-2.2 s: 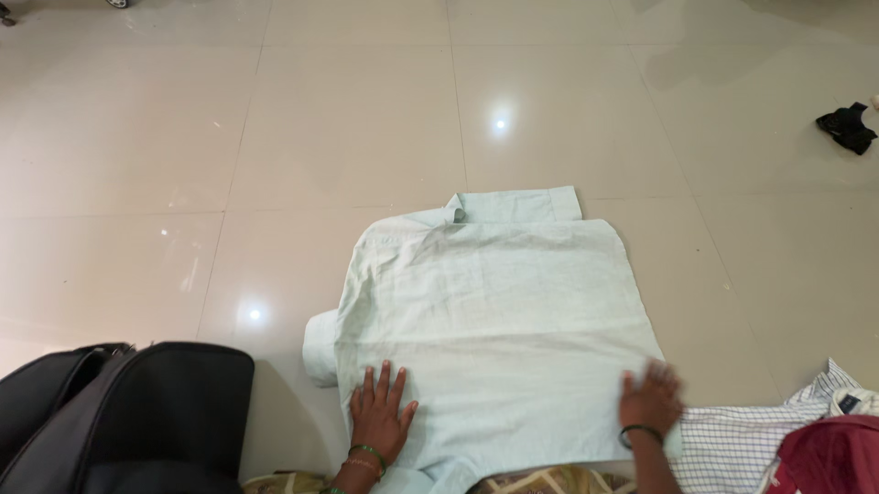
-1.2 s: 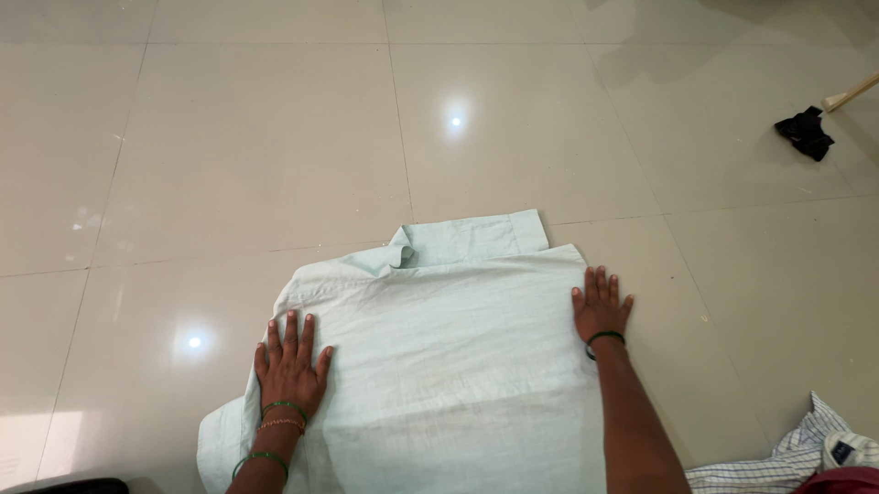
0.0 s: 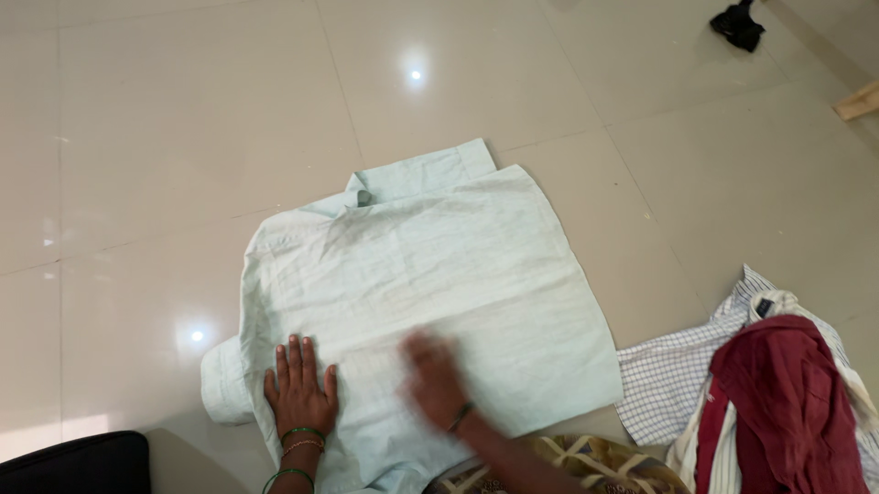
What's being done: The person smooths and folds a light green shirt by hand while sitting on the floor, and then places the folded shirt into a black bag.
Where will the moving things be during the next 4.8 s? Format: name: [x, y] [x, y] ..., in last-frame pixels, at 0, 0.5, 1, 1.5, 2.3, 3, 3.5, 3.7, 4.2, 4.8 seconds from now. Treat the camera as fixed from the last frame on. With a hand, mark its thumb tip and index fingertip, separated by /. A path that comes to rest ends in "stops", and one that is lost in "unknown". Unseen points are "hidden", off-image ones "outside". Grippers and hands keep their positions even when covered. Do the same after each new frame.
left hand: [330, 367]/[304, 338] [325, 372]/[298, 342] [372, 413]/[352, 374] outside/[299, 426] [334, 486]/[314, 447] [312, 450]/[298, 415] [336, 424]/[309, 384] [338, 424]/[311, 381] [329, 419]/[303, 382] [337, 440]/[320, 401]
right hand: [407, 377]/[406, 338] [548, 336]/[564, 304] [436, 394]/[438, 353] [546, 357]/[572, 327] [567, 398]/[602, 363] [341, 431]/[338, 389] [281, 338]/[269, 310] [268, 314]/[256, 287] [308, 375]/[294, 344] [624, 374]/[646, 354]

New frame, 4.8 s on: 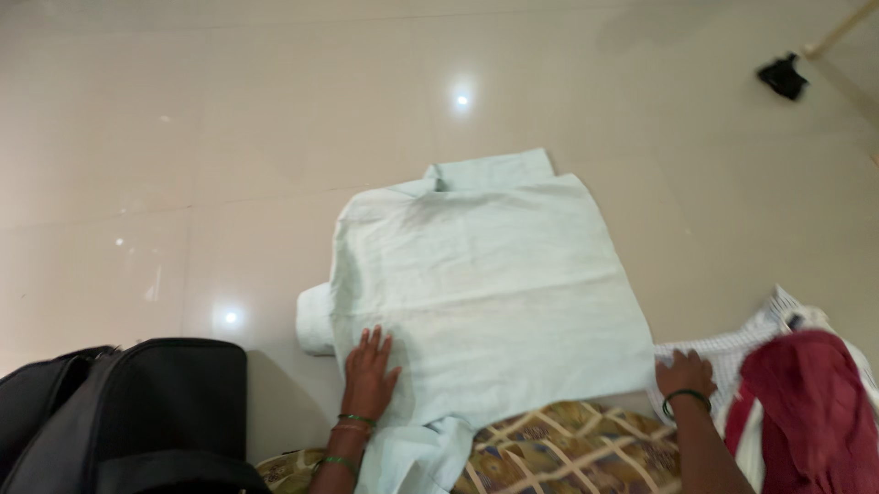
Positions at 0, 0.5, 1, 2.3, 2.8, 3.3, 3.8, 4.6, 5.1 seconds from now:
light green shirt: [488, 295] [471, 279] [491, 293] [472, 267] [468, 280] [463, 295] [460, 295] [467, 293] [469, 288]
left hand: [396, 371]/[387, 336] outside/[323, 461] outside [358, 367]/[339, 341] [333, 392]/[324, 380] [365, 353]/[345, 330] [372, 321]/[341, 322] [366, 329]/[353, 332] [361, 292]/[353, 299]
right hand: [651, 355]/[672, 341] [641, 376]/[627, 356] [637, 374]/[625, 363] [618, 305]/[622, 302] [623, 328]/[622, 321] [606, 320]/[615, 323] [601, 312]/[604, 315] [607, 311]/[607, 314] [606, 306]/[608, 307]

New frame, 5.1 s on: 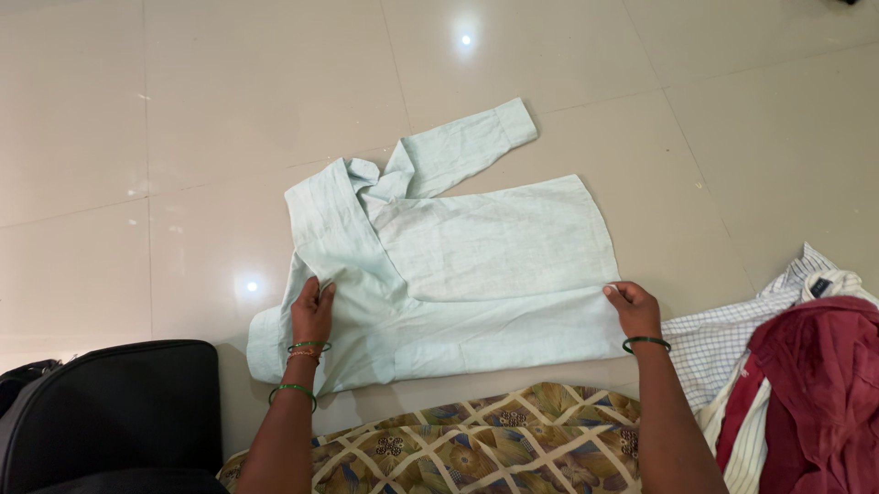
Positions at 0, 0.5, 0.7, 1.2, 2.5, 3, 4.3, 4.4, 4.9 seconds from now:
light green shirt: [453, 274] [452, 276] [448, 278] [454, 286] [454, 293] [449, 294] [453, 296] [457, 294] [449, 295]
left hand: [334, 287]/[326, 294] [334, 276]/[318, 261] [337, 311]/[330, 290] [379, 367]/[375, 331] [328, 356]/[314, 371] [320, 350]/[315, 340] [383, 362]/[396, 338] [411, 361]/[424, 337] [354, 363]/[350, 330]
right hand: [606, 290]/[609, 290] [610, 297]/[616, 287] [570, 294]/[578, 274] [496, 342]/[498, 304] [533, 329]/[557, 297] [532, 329]/[557, 297] [470, 334]/[480, 299] [450, 342]/[455, 306] [507, 332]/[517, 295]

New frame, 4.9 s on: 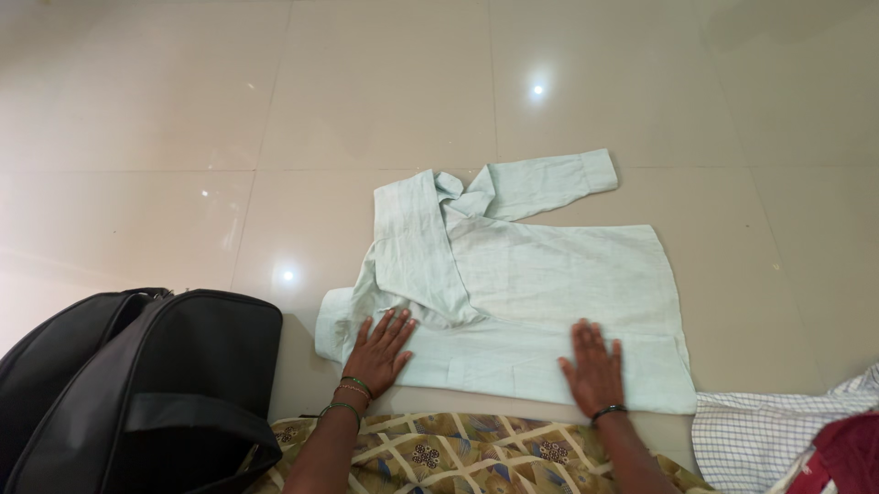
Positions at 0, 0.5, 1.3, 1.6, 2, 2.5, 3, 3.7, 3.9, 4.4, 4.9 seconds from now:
light green shirt: [511, 309] [518, 304] [506, 304] [511, 306] [519, 303] [514, 291] [518, 289] [520, 286] [521, 292] [521, 307] [520, 303]
left hand: [410, 353]/[413, 320] [434, 351]/[437, 319] [418, 356]/[420, 320] [416, 359]/[415, 322] [414, 356]/[409, 321] [416, 340]/[414, 311] [413, 325]/[416, 317] [401, 318]/[411, 316] [412, 341]/[417, 334] [429, 371]/[436, 357] [422, 370]/[437, 355]
right hand: [559, 359]/[575, 325] [586, 337]/[610, 310] [625, 347]/[646, 317] [645, 344]/[673, 319] [636, 345]/[663, 318] [560, 245]/[573, 223] [462, 189]/[465, 163] [642, 351]/[631, 327] [607, 376]/[603, 364] [469, 373]/[467, 364] [485, 389]/[510, 369]

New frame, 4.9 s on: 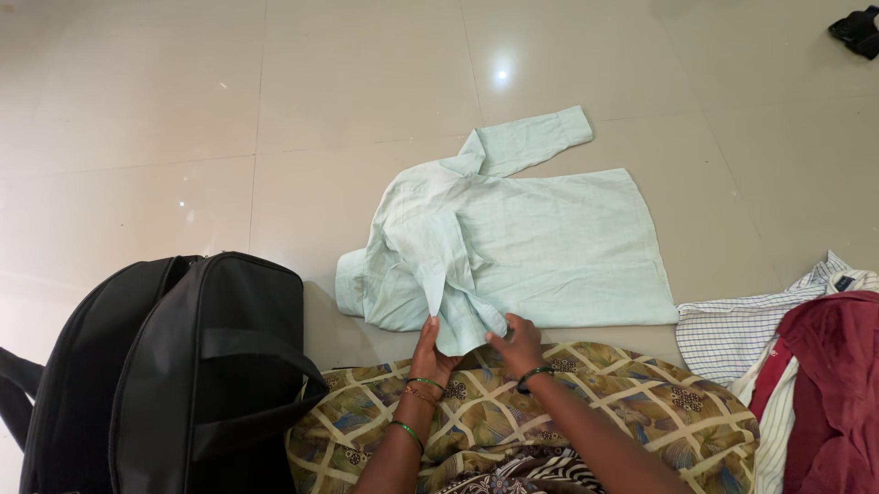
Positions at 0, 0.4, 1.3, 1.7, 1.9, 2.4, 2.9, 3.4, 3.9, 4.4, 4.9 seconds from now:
left hand: [433, 319]/[443, 308] [452, 335]/[448, 324] [459, 338]/[454, 332] [458, 342]/[452, 332] [457, 343]/[453, 333] [404, 317]/[425, 316] [398, 290]/[436, 291] [416, 304]/[416, 307] [411, 310]/[407, 299] [403, 302]/[402, 302] [400, 309]/[396, 304]
right hand: [489, 336]/[508, 317] [477, 347]/[481, 339] [475, 337]/[479, 322] [483, 366]/[458, 336] [476, 355]/[462, 338] [454, 193]/[444, 192] [760, 167]/[707, 188] [680, 306]/[660, 303] [690, 286]/[673, 283] [662, 278]/[682, 257] [656, 305]/[667, 278]

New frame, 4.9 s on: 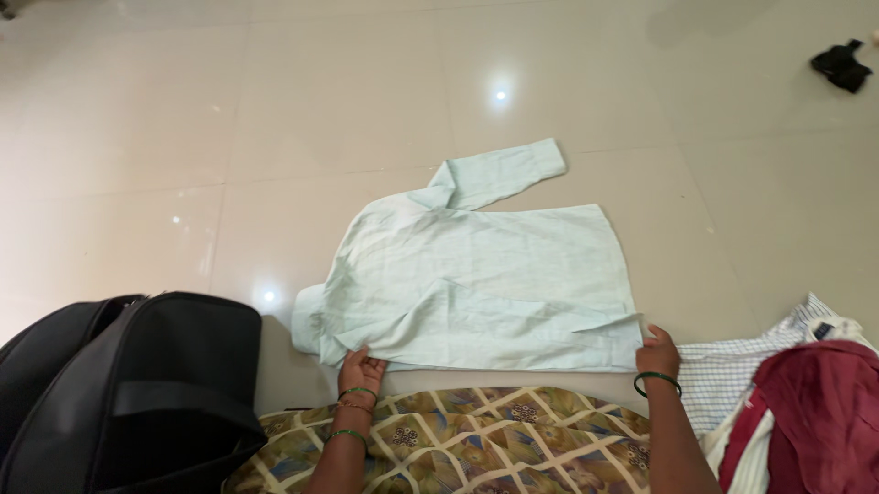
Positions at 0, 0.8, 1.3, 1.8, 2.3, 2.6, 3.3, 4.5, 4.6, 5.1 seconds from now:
light green shirt: [478, 288] [473, 289] [473, 286] [471, 286] [472, 285] [464, 281] stops
left hand: [366, 343]/[363, 336] [365, 339]/[373, 334] [371, 342]/[374, 338] [366, 339]/[365, 333] [368, 337]/[356, 334] [360, 342]/[327, 334] [408, 344]/[399, 313] [397, 334]/[389, 308] [397, 335]/[388, 309] [395, 358]/[396, 336]
right hand: [632, 345]/[644, 316] [442, 285]/[454, 288] [440, 286]/[439, 279] [441, 279]/[437, 272] [449, 283]/[446, 276] [443, 283]/[445, 263] [425, 327]/[421, 297] [630, 340]/[619, 332] [628, 321]/[628, 314] [623, 334]/[627, 330]

